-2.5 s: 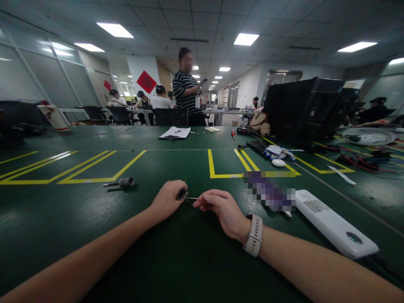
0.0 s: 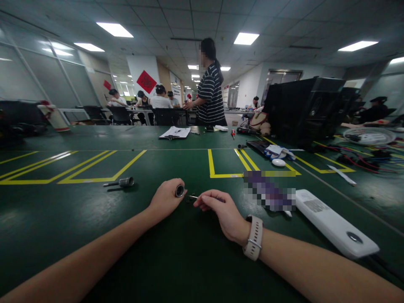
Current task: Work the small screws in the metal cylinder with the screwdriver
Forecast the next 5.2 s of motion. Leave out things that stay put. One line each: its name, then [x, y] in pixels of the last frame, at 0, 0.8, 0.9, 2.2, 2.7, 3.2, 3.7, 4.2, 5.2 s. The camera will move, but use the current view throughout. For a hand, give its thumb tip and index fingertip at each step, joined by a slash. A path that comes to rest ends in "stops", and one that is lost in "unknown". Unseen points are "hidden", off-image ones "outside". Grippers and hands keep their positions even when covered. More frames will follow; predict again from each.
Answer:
metal cylinder with thin stem: [179, 191] [186, 198] [187, 199] hidden [188, 173] [198, 168] [209, 163] [219, 158] [219, 158]
metal cylinder with thin stem: [124, 183] [124, 183] [124, 183] [124, 183] [124, 183] [124, 183] [124, 183] [121, 181] [185, 198]
small purple-handled screwdriver: [203, 199] [212, 193] [208, 196] [178, 183] [194, 165] [194, 172] [194, 182] [193, 197] [208, 203]
left hand: [186, 191]/[183, 194] [198, 212]/[191, 198] [198, 209]/[195, 197] [192, 207]/[200, 195] [198, 214]/[205, 206] [199, 212]/[204, 207] [194, 202]/[200, 196] [135, 179]/[135, 170] [197, 204]/[190, 195]
right hand: [202, 196]/[197, 201] [205, 192]/[199, 190] [199, 197]/[196, 196] [176, 207]/[172, 204] [192, 177]/[191, 174] unknown

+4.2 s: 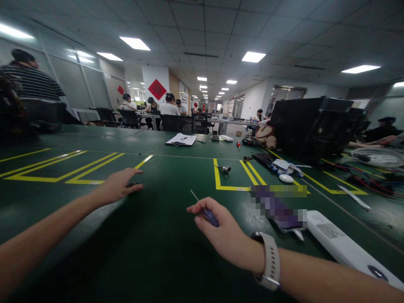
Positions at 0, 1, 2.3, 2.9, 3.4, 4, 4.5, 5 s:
metal cylinder with thin stem: [130, 185] [195, 209] [192, 211] [191, 209] [193, 213] [195, 217] [193, 216] [190, 210]
small purple-handled screwdriver: [205, 210] [223, 219] [219, 220] [221, 217] [222, 220] [222, 219] [221, 219] [220, 224]
left hand: [144, 184]/[144, 175] [205, 217]/[199, 207] [203, 211]/[195, 215] [203, 211]/[195, 213] [200, 212]/[197, 216] [202, 217]/[200, 220] [199, 218]/[196, 219] [198, 214]/[193, 213]
right hand: [197, 218]/[192, 212] [225, 211]/[214, 225] [217, 218]/[215, 222] [222, 213]/[217, 218] [219, 216]/[216, 222] [222, 212]/[220, 219] [221, 213]/[219, 219] [218, 219]/[217, 228]

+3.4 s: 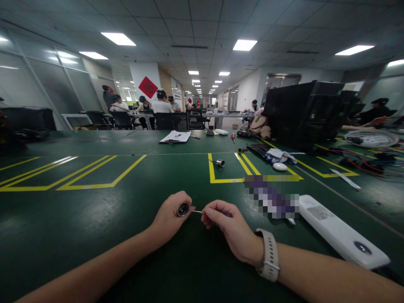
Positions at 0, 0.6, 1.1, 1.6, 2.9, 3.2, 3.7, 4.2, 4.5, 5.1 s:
small purple-handled screwdriver: [210, 213] [210, 212] [209, 212] [208, 217] [208, 222] [203, 224] [205, 214] [204, 216] stops
right hand: [206, 210]/[204, 215] [210, 206]/[208, 213] [210, 207]/[207, 213] [206, 213]/[205, 222] [202, 225]/[198, 229] [198, 230]/[192, 229] [200, 218]/[194, 217] [200, 221]/[193, 218] stops

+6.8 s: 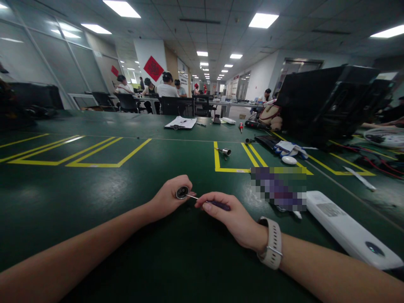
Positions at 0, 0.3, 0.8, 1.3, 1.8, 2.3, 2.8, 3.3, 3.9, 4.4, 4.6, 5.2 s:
right hand: [205, 206]/[197, 204] [206, 204]/[198, 201] [207, 203]/[199, 204] [209, 201]/[202, 204] [211, 201]/[206, 207] [210, 202]/[205, 209] [203, 213]/[195, 210] [203, 212]/[197, 212] [203, 212]/[197, 213] [205, 205]/[198, 205] stops

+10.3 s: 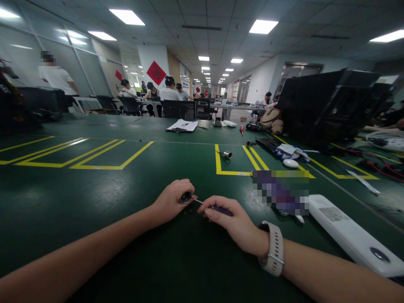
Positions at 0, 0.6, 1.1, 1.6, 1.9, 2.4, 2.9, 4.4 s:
small purple-handled screwdriver: [211, 206] [213, 205] [214, 202] [213, 203] [213, 203] [212, 203] [213, 204] [219, 197]
right hand: [206, 212]/[199, 213] [207, 210]/[201, 212] [210, 205]/[205, 207] [210, 206]/[205, 210] [210, 205]/[205, 207] [210, 205]/[204, 207] [213, 204]/[208, 209] [216, 197]/[212, 201]

